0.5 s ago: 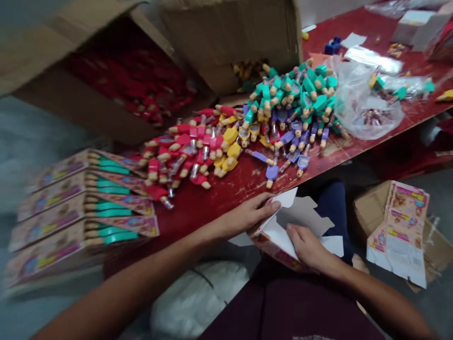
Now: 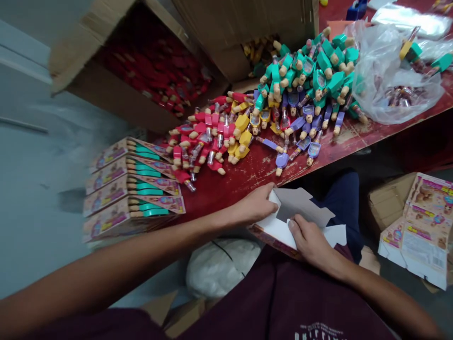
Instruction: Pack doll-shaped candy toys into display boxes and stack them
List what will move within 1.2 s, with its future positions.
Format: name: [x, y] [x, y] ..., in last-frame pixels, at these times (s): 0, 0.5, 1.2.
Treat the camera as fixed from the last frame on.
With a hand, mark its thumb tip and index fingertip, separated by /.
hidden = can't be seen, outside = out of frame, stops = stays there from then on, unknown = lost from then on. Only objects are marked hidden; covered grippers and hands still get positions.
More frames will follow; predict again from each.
printed cardboard display box: [294, 225] [286, 228] [279, 237]
left hand: [273, 207]/[278, 198] [269, 203]/[268, 200] [268, 222]/[275, 207]
right hand: [288, 223]/[286, 229] [326, 215]/[312, 207] [307, 228]/[299, 216]

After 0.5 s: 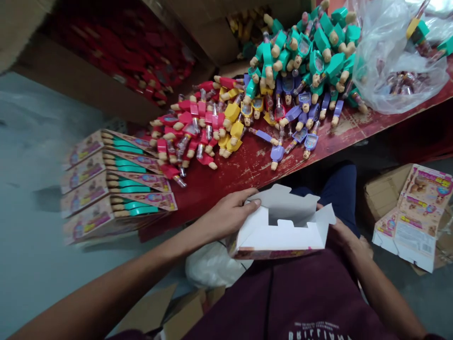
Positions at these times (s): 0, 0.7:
printed cardboard display box: [282, 227] [274, 237]
left hand: [264, 202]/[262, 198] [263, 225]/[270, 206]
right hand: [324, 213]/[309, 203] [305, 227]/[296, 213]

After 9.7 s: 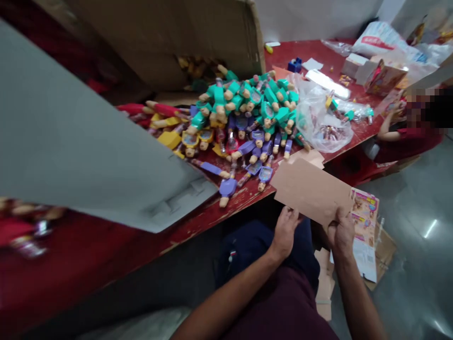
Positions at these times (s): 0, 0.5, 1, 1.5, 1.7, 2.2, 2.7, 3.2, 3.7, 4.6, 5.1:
tan cardboard insert: [311, 192] [264, 204] [257, 232] [260, 222] [260, 219] [244, 233] [132, 205] [171, 197] [159, 204] [177, 195] [179, 204]
left hand: [293, 205]/[293, 202] [245, 210]/[240, 205] [256, 223]/[236, 198] [231, 215]/[227, 197] [227, 214]/[217, 194] [204, 238]/[200, 223] [85, 238]/[61, 223] [131, 220]/[128, 207] [123, 207]/[134, 207] [180, 209]/[173, 193] [111, 229]/[100, 222]
right hand: [340, 206]/[341, 199] [272, 209]/[281, 203] [257, 232]/[263, 230] [286, 219]/[304, 198] [284, 221]/[300, 204] [266, 222]/[279, 198] [184, 186]/[150, 172] [202, 181]/[180, 173] [165, 193]/[167, 186] [185, 202]/[175, 191] [174, 214]/[166, 204]

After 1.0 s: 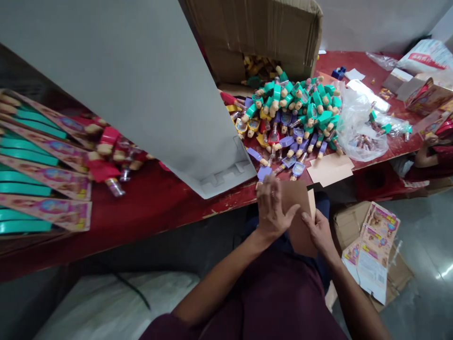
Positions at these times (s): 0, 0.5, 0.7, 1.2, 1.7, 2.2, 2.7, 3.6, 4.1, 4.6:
tan cardboard insert: [297, 215] [299, 208] [301, 205] [284, 214] [209, 168] [227, 170] [218, 174] [228, 170] [228, 179] [228, 179]
red doll-shaped candy toy: hidden hidden hidden hidden hidden hidden hidden hidden [168, 184] [148, 195]
left hand: [303, 207]/[287, 181] [282, 194]/[277, 180] [281, 192]/[271, 174] [257, 209]/[254, 196] [180, 185]/[169, 170] [200, 181]/[198, 171] [197, 170]/[201, 172] [229, 182]/[226, 168] [182, 185]/[175, 178] [149, 204]/[143, 199]
right hand: [302, 214]/[301, 216] [326, 211]/[341, 196] [325, 211]/[336, 201] [305, 210]/[317, 191] [246, 162]/[229, 146] [253, 163]/[237, 152] [225, 165]/[226, 161] [234, 178]/[227, 166] [231, 184]/[226, 175] [218, 218]/[209, 212]

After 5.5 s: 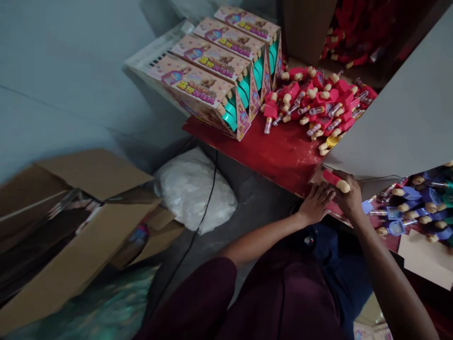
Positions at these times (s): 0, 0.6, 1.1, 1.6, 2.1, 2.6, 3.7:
red doll-shaped candy toy: [334, 179] [335, 164] stops
red doll-shaped candy toy: [270, 111] [270, 111] [272, 112] [316, 199] [333, 184] [329, 174] [329, 171]
left hand: [329, 213]/[333, 194] [331, 212]/[334, 198] [274, 126]/[263, 112] [292, 196]/[300, 194] [319, 208]/[325, 191] [318, 207]/[323, 190] [272, 102]/[266, 88]
right hand: [333, 182]/[333, 173] [329, 167]/[337, 166] [335, 196]/[337, 190] [322, 204]/[320, 194] [335, 191]/[334, 180] [328, 178]/[332, 173] [328, 230]/[326, 222]

